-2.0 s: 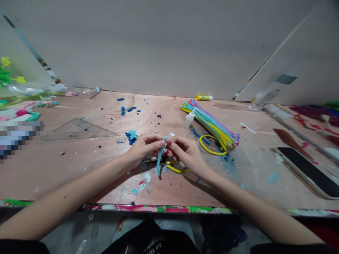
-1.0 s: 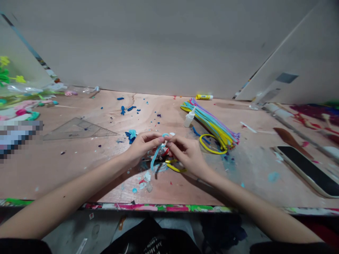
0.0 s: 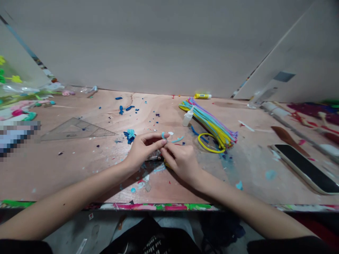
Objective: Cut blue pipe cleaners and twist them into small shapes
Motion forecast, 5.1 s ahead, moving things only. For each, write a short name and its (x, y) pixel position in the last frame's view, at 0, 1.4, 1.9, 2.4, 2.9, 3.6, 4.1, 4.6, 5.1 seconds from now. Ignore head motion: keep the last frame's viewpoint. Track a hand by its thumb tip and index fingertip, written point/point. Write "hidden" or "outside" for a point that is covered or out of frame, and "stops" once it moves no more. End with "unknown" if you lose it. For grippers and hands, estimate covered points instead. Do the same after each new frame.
light blue pipe cleaner piece: (166, 140) (162, 141) (160, 140) (162, 143) (163, 135) (167, 143) (167, 147) (169, 152) (170, 153)
left hand: (168, 141)/(169, 137) (164, 145)/(167, 140) (161, 134)/(162, 135) (163, 135)/(165, 133) (166, 139)/(167, 135) (167, 141)/(161, 136) (171, 147)/(163, 143) (170, 149)/(161, 144) (172, 150)/(160, 144)
right hand: (162, 149)/(162, 156) (166, 140)/(167, 142) (169, 136)/(168, 135) (163, 143)/(167, 151) (161, 146)/(163, 152) (165, 141)/(165, 141) (166, 139)/(168, 143) (170, 142)/(165, 139) (169, 142)/(165, 143)

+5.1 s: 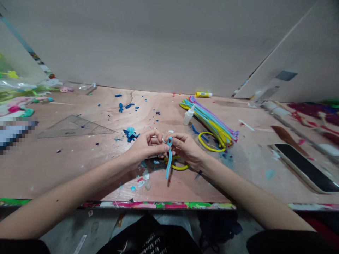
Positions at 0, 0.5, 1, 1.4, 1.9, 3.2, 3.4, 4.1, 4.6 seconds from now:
light blue pipe cleaner piece: (170, 152) (170, 152) (170, 152) (169, 148) (166, 143) (167, 134) (167, 133) (166, 131) (164, 131)
left hand: (172, 148)/(160, 142) (173, 147)/(160, 142) (175, 149)/(161, 143) (172, 145)/(160, 140) (169, 140)/(164, 136) (171, 144)/(165, 142) stops
right hand: (170, 141)/(165, 141) (171, 139)/(165, 141) (170, 140)/(167, 141) (170, 139)/(167, 137) (173, 148)/(163, 147) (168, 138)/(168, 140) (167, 137)/(168, 139) (163, 133)/(166, 135) (163, 135)/(166, 137)

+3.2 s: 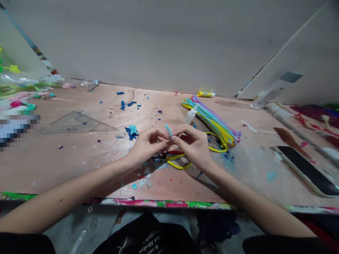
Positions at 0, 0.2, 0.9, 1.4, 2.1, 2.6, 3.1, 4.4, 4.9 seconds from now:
left hand: (174, 143)/(168, 141) (174, 142)/(168, 141) (174, 142)/(167, 140) (172, 142)/(167, 142) (168, 137)/(164, 137) (167, 142)/(167, 144) (169, 142)/(166, 144) stops
right hand: (171, 137)/(171, 139) (170, 136)/(171, 138) (166, 132)/(169, 134) (166, 133)/(169, 136) (168, 133)/(168, 135) (170, 137)/(170, 139) (166, 136)/(165, 133) (171, 131)/(169, 133) (169, 133)/(167, 134)

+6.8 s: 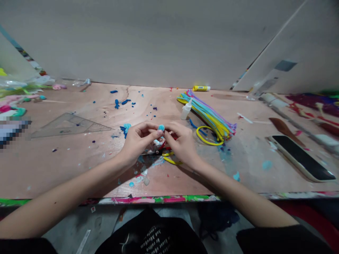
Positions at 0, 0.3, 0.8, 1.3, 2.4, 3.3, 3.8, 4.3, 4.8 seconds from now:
light blue pipe cleaner piece: (161, 128) (160, 129) (160, 129) (160, 132) (160, 136) (159, 137) (157, 138) (155, 134) (160, 135)
left hand: (165, 132)/(160, 131) (165, 133)/(159, 132) (164, 132)/(160, 128) (165, 137)/(160, 129) (161, 135)/(161, 133) (158, 134)/(159, 131) (158, 134)/(160, 130) (157, 126)/(155, 125) (160, 127)/(159, 127)
right hand: (164, 131)/(158, 133) (163, 134)/(162, 140) (164, 133)/(162, 140) (162, 131)/(167, 144) (160, 131)/(167, 144) (158, 137)/(160, 145) (157, 136)/(159, 145) (161, 139)/(156, 134) (163, 136)/(160, 134)

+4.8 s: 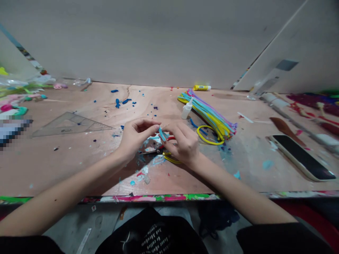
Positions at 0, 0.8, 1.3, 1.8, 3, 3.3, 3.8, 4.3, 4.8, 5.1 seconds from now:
right hand: (164, 135)/(161, 133) (165, 132)/(161, 131) (164, 135)/(160, 133) (169, 134)/(158, 132) (167, 138)/(161, 134) (167, 136)/(162, 132) (169, 135)/(163, 133) (170, 131)/(167, 133) (169, 131)/(167, 131) (170, 134)/(161, 133)

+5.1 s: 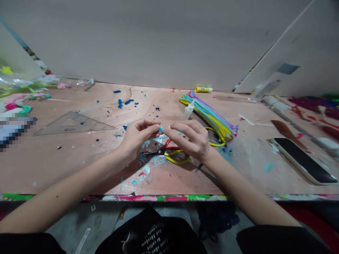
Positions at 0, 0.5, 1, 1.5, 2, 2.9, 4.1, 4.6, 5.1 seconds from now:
left hand: (163, 126)/(159, 125) (163, 130)/(160, 128) (162, 125)/(159, 123) (162, 131)/(164, 131) (162, 131)/(163, 124) (165, 129)/(163, 128) stops
right hand: (173, 135)/(164, 133) (170, 137)/(163, 137) (167, 130)/(165, 130) (164, 135)/(163, 136) (171, 128)/(169, 129) (167, 129)/(165, 130) (167, 133)/(166, 136) (163, 136)/(164, 138) (170, 132)/(168, 134)

